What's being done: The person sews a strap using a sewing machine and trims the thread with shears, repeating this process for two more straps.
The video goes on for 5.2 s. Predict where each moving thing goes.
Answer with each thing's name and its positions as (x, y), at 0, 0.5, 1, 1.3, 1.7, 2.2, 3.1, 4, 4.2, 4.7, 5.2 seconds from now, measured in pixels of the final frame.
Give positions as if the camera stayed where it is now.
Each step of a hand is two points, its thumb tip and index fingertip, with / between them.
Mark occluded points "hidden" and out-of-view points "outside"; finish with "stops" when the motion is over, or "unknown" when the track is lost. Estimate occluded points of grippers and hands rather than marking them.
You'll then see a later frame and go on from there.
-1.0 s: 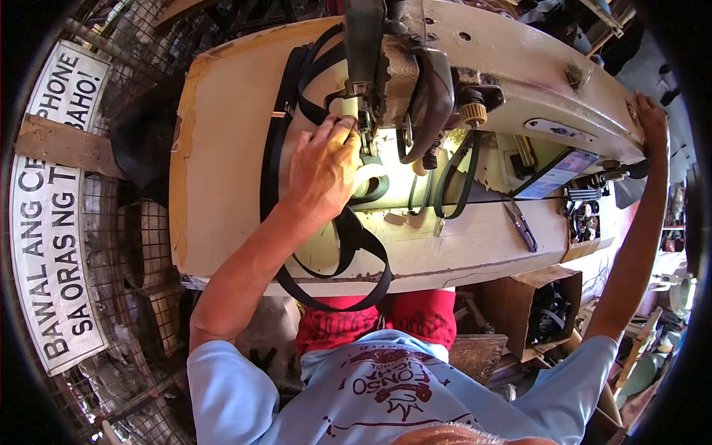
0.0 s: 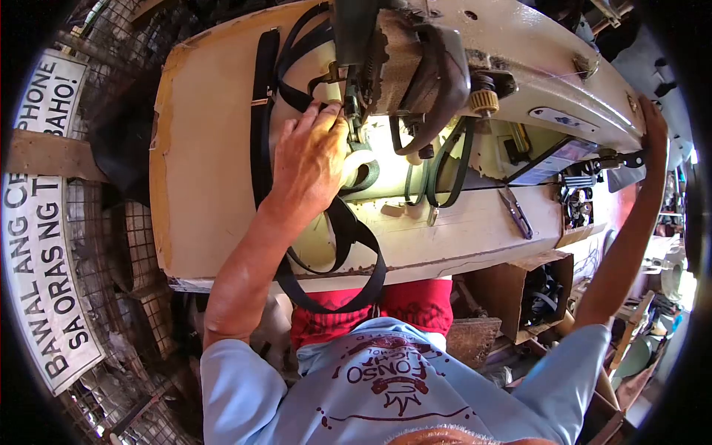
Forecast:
thread snips: (516, 212) (516, 212) (508, 234) (434, 218) (420, 197) (394, 179) (383, 190) (503, 206) (504, 205) (505, 210) (507, 215)
black webbing strap: (343, 222) (343, 222) (354, 232) (374, 238) (390, 238) (391, 230) (385, 246) (250, 105) (261, 100) (203, 149) (375, 444)
black webbing strap: (311, 105) (337, 123) stops
left hand: (359, 155)/(341, 119) (307, 163)/(303, 123) (318, 222)/(314, 215) (336, 235)/(338, 223) (351, 241)/(352, 228) (346, 240)/(349, 230) (345, 256)/(346, 247) (202, 93)/(193, 93) (236, 97)/(206, 97) (170, 173)/(160, 146) (337, 423)/(390, 415)
right hand: (646, 117)/(646, 97) (577, 208)/(586, 198) (516, 246)/(517, 232) (439, 234)/(442, 214) (426, 215)/(428, 195) (417, 202)/(403, 185) (405, 205)/(399, 191) (505, 216)/(511, 196) (506, 215)/(513, 197) (509, 219)/(520, 203) outside/(409, 411)

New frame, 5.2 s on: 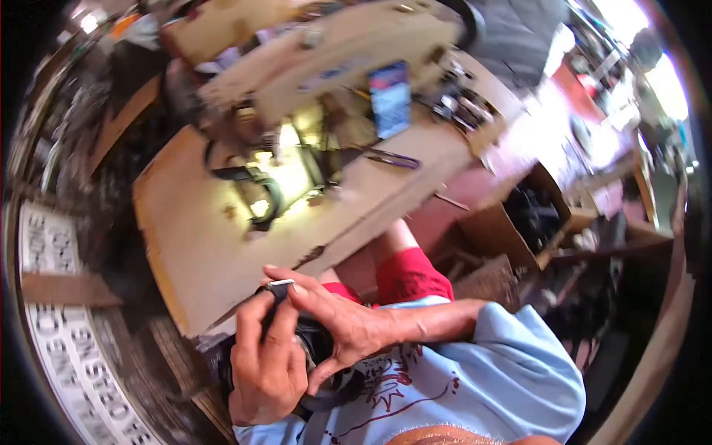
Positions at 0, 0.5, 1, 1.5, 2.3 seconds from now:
black webbing strap: (306, 339) (462, 261) (586, 195) hidden hidden
left hand: (282, 337)/(288, 293) (444, 274)/(460, 231) (252, 248)/(249, 221) (217, 190)/(218, 178) (256, 200)/(243, 183)
right hand: (326, 394)/(290, 278) (448, 294)/(454, 261) (571, 204)/(581, 202) (498, 208)/(502, 198) (320, 158)/(312, 138)

